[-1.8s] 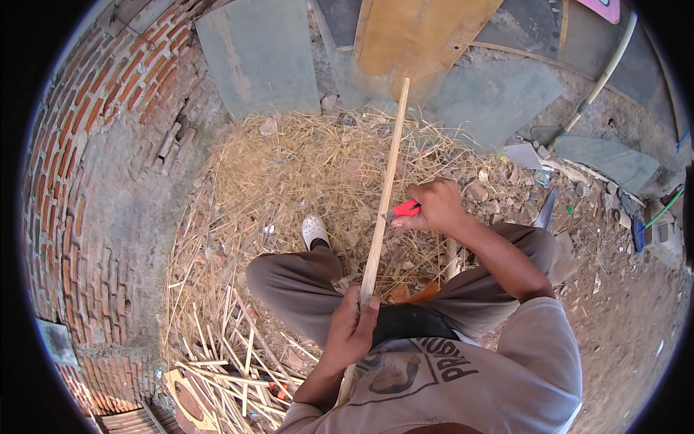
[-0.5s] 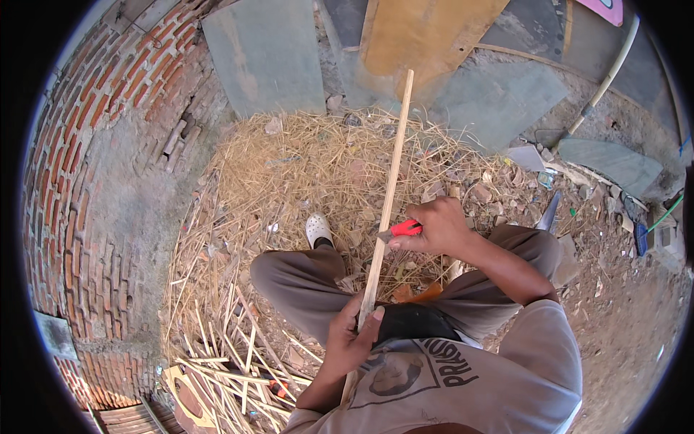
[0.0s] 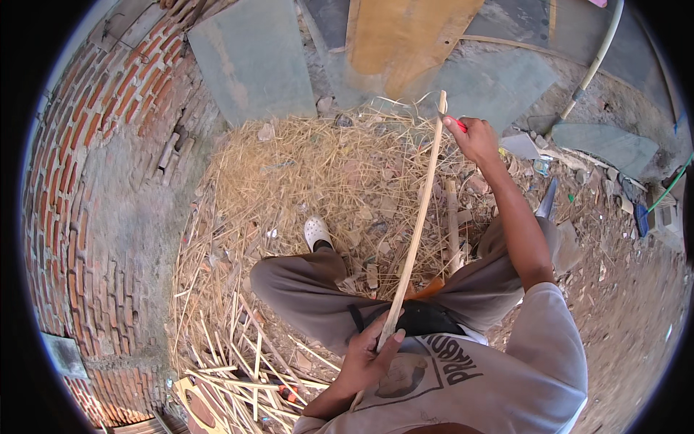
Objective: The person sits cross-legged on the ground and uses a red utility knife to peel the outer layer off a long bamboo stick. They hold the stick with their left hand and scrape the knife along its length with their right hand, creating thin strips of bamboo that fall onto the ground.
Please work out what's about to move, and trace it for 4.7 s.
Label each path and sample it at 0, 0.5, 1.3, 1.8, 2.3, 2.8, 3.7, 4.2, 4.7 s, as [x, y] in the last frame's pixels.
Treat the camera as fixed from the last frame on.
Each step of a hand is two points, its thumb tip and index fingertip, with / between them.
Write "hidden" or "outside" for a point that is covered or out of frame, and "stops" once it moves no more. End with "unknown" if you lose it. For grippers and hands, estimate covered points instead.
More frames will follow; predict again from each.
long bamboo stick: [412, 252] [378, 240] [398, 235] [431, 245] [377, 232] [384, 226] [438, 239] [383, 223] [387, 226]
red utility knife: [461, 127] [425, 189] [431, 158] [481, 108] [413, 211] [411, 187] [486, 105] [407, 224] [415, 194]
left hand: [399, 336]/[398, 312] [367, 313]/[372, 292] [384, 311]/[381, 282] [401, 340]/[404, 311] [358, 297]/[377, 278] [366, 290]/[384, 272] [387, 345]/[405, 323] [357, 286]/[379, 272] [368, 290]/[385, 271]
right hand: [441, 121]/[460, 139] [408, 190]/[433, 189] [411, 166]/[437, 164] [470, 92]/[481, 115] [396, 217]/[418, 201] [394, 202]/[422, 184] [468, 94]/[482, 110] [394, 234]/[422, 212] [397, 209]/[429, 191]

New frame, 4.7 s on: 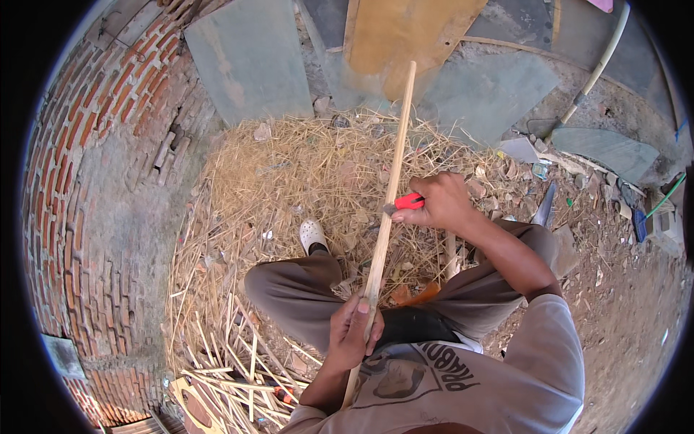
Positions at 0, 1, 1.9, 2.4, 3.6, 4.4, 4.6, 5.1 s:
long bamboo stick: [383, 237] [443, 263] [374, 242] [381, 238] [380, 251] [439, 265] [387, 257] [388, 228]
red utility knife: [412, 202] hidden [400, 215] [411, 185] [410, 200] [443, 150] [450, 139] [444, 135]
left hand: [363, 301]/[381, 282] [371, 363]/[388, 344] [361, 307]/[375, 290] [365, 312]/[379, 294] [367, 321]/[371, 297] [379, 363]/[391, 340] [361, 329]/[373, 309] outside/[191, 414]
right hand: [394, 217]/[426, 199] [472, 98]/[486, 120] [384, 224]/[413, 209] [395, 193]/[424, 181] [390, 214]/[419, 200] [486, 103]/[492, 130] [452, 120]/[447, 155] [421, 128]/[434, 143]

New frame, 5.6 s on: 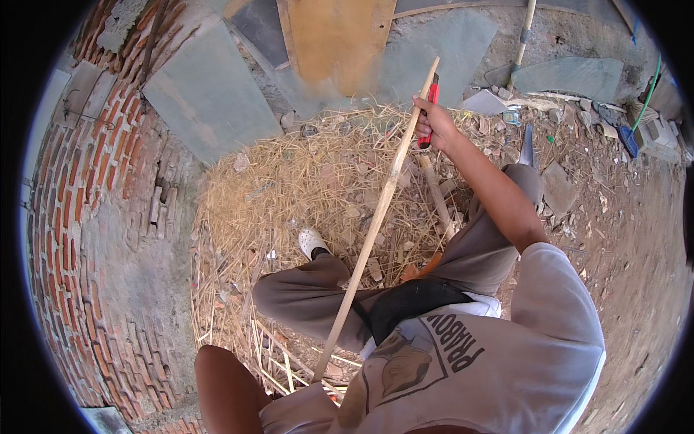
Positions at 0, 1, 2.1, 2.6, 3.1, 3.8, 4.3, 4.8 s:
long bamboo stick: [377, 220] [379, 168] [388, 165] [388, 162] [380, 92] [343, 152] [329, 131] [317, 144]
red utility knife: [429, 109] [451, 92] [456, 93] [452, 87] [391, 11] [339, 209] [351, 142] [352, 175]
right hand: [414, 96]/[421, 111] [439, 78]/[437, 90] [444, 77]/[439, 90] [438, 71]/[434, 86] [354, 19]/[372, 43] [348, 201]/[345, 193] [326, 155]/[337, 162] [340, 191]/[367, 171]

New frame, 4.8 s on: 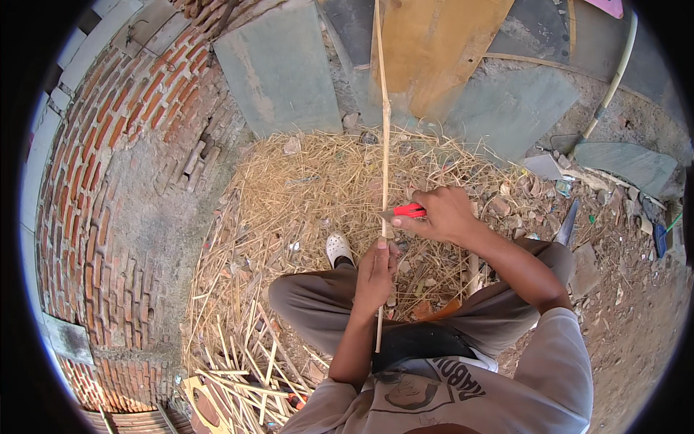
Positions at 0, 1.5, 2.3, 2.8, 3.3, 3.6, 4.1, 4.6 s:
long bamboo stick: [386, 168] [408, 210] [399, 220] [423, 213] [434, 216] [345, 226] [379, 203] [403, 212]
red utility knife: [411, 210] [437, 190] [428, 203] [460, 167] [472, 162] [533, 129] [429, 220] [426, 233]
left hand: [381, 241]/[396, 252] [397, 294]/[392, 300] [386, 304]/[383, 309] [400, 310]/[398, 315] [399, 309]/[397, 316] [349, 304]/[360, 315] [370, 268]/[383, 288] [390, 262]/[394, 287]
right hand: [396, 224]/[425, 210] [426, 171]/[444, 201] [418, 193]/[427, 202] [441, 159]/[433, 168] [455, 150]/[463, 169] [510, 118]/[510, 135] [414, 240]/[432, 217] [410, 253]/[437, 230]

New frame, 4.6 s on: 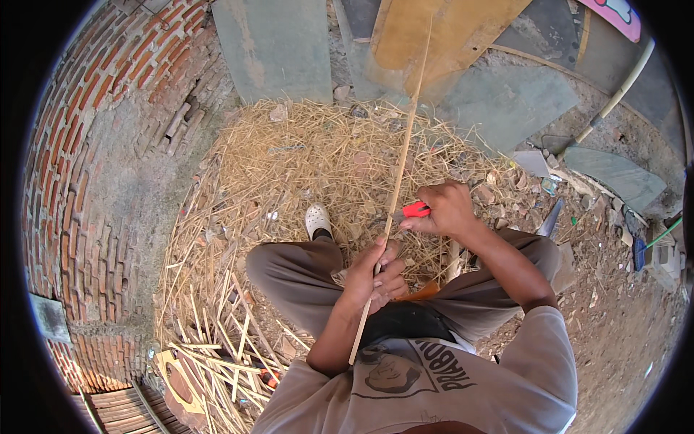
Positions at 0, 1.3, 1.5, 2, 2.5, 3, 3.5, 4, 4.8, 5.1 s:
long bamboo stick: [398, 184] [410, 200] [418, 202] [423, 245] [313, 208] [387, 182] [405, 198] [418, 207] [403, 202] [409, 201]
red utility knife: [418, 209] [449, 157] [459, 141] [520, 123] [471, 147] [407, 211] [428, 178] [449, 150] [430, 168] [440, 152]
left hand: [379, 235]/[383, 261] [382, 262]/[382, 290] [386, 273]/[386, 301] [344, 339]/[339, 359] [310, 288]/[317, 312] [381, 246]/[384, 271] [392, 260]/[390, 286] [401, 269]/[398, 294] [389, 270]/[388, 299] [392, 270]/[391, 295]
right hand: [399, 228]/[428, 207] [436, 150]/[455, 170] [449, 141]/[470, 143] [510, 110]/[518, 127] [458, 143]/[476, 157] [393, 225]/[423, 210] [408, 193]/[439, 181] [433, 151]/[456, 150] [421, 168]/[442, 164] [431, 151]/[444, 162]

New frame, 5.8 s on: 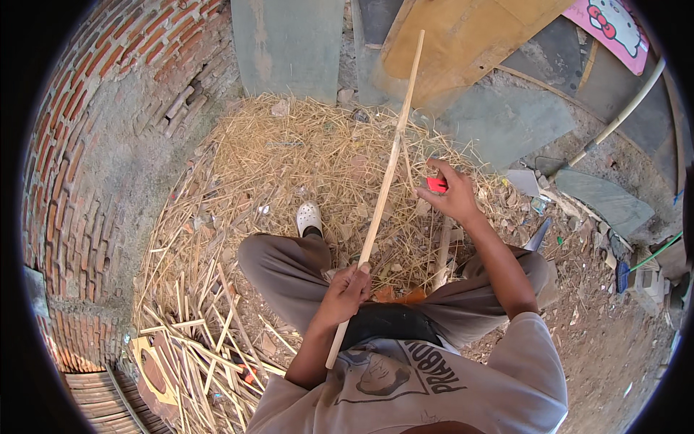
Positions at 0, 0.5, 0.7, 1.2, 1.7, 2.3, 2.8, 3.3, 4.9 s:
long bamboo stick: [384, 195] [415, 210] [422, 211] [328, 201] [380, 172] [398, 187] [414, 199] [406, 198] [407, 202]
red utility knife: [437, 184] [467, 152] [470, 154] [539, 152] [420, 201] [414, 200] [438, 155] [434, 179] [447, 177]
left hand: [366, 264]/[365, 287] [383, 283]/[378, 304] [384, 283]/[378, 306] [326, 275]/[332, 296] [375, 246]/[384, 254] [388, 260]/[387, 265] [400, 271]/[391, 273] [388, 276]/[388, 284] [387, 275]/[388, 284]
right hand: [420, 186]/[431, 169] [458, 133]/[446, 147] [467, 129]/[461, 147] [537, 131]/[530, 142] [405, 211]/[423, 200] [398, 211]/[425, 199] [423, 155]/[445, 160] [424, 158]/[433, 181] [428, 165]/[434, 158]

